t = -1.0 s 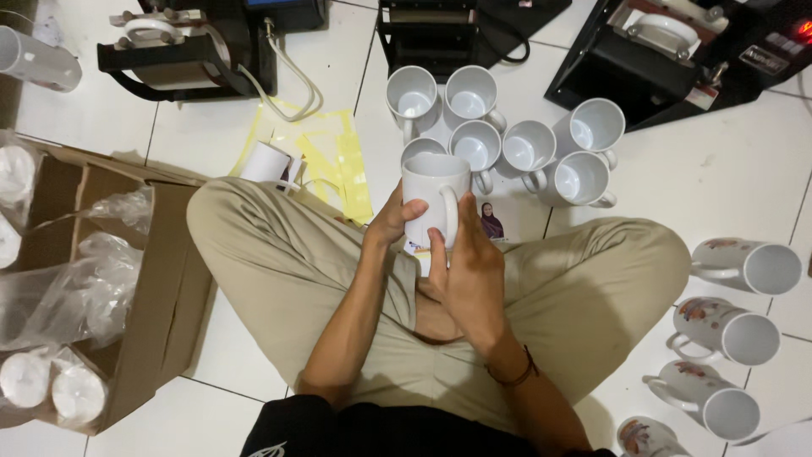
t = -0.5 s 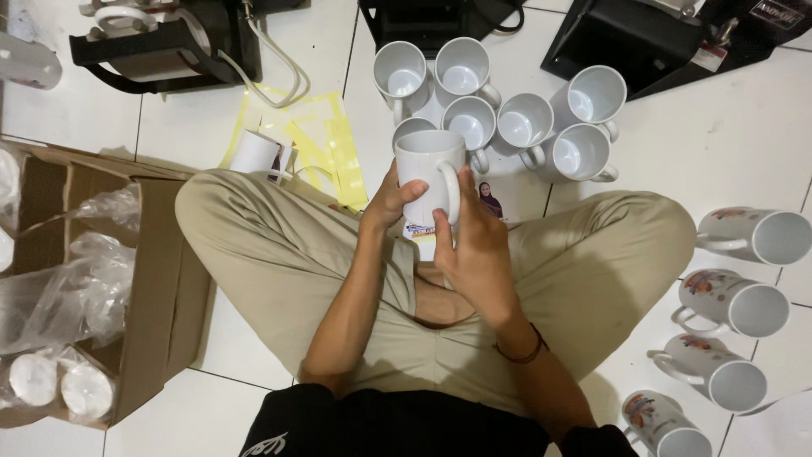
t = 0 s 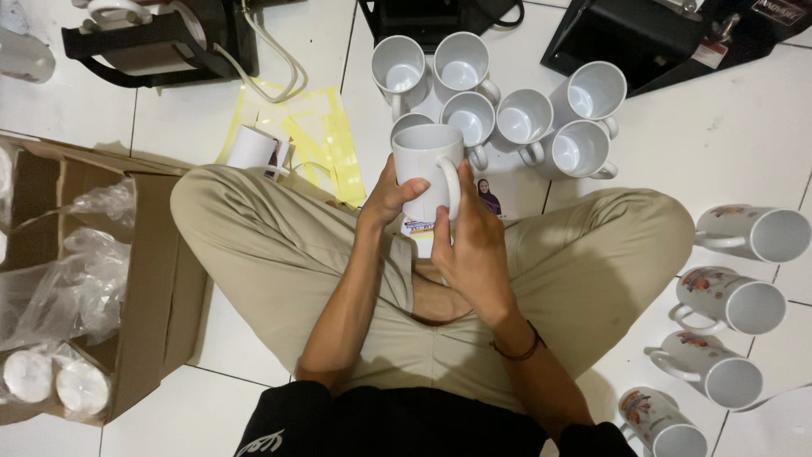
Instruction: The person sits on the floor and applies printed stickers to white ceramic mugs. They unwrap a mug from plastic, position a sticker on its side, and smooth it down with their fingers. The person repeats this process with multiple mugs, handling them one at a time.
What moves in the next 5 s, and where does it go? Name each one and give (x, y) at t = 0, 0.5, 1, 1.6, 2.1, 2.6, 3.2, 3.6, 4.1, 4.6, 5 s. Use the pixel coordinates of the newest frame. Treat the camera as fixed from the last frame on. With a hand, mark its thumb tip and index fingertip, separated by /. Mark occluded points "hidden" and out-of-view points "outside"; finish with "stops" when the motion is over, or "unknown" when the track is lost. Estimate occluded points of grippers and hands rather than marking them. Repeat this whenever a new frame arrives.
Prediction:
left hand: (446, 189)/(432, 152) (429, 181)/(418, 147) (437, 192)/(432, 147) (440, 197)/(433, 146) (440, 197)/(434, 147) (433, 197)/(435, 152) (432, 198)/(433, 153) (441, 197)/(436, 146) (441, 184)/(437, 147) (448, 192)/(433, 163) (439, 189)/(419, 163)
right hand: (444, 218)/(465, 169) (428, 240)/(450, 165) (429, 215)/(458, 177) (438, 214)/(464, 172) (438, 215)/(463, 171) (433, 213)/(457, 172) (433, 215)/(455, 172) (429, 214)/(458, 172) (431, 212)/(462, 179) (441, 198)/(452, 163) (451, 194)/(460, 175)

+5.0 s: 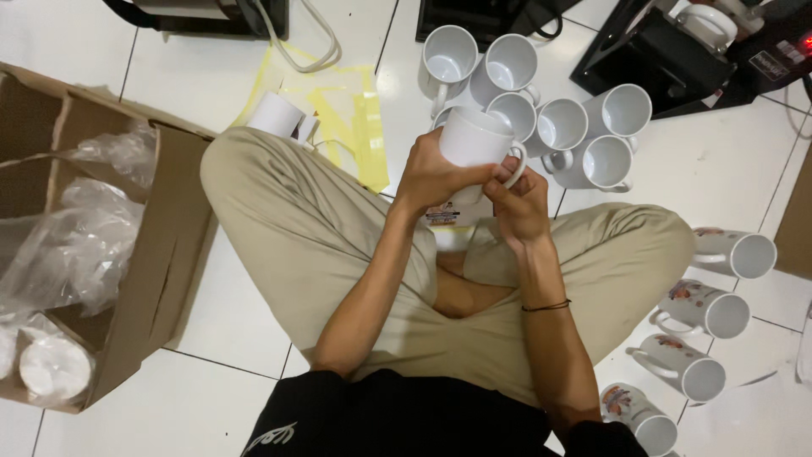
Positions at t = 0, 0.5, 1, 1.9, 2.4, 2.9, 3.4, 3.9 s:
plain white ceramic mug: (473, 149) (514, 168) (522, 222) (474, 168) (443, 152) (335, 117) (238, 41) (279, 30)
left hand: (510, 179)/(478, 153) (525, 230)/(501, 149) (521, 270)/(531, 175) (493, 226)/(482, 140) (451, 212)/(435, 147) (372, 163)/(314, 119) (287, 60)/(185, 45) (329, 58)/(246, 27)
right hand: (488, 188)/(497, 172) (515, 222)/(527, 162) (518, 242)/(557, 209) (480, 221)/(526, 170) (448, 205)/(495, 149) (456, 203)/(452, 194) (362, 131)/(357, 113) (365, 131)/(364, 126)

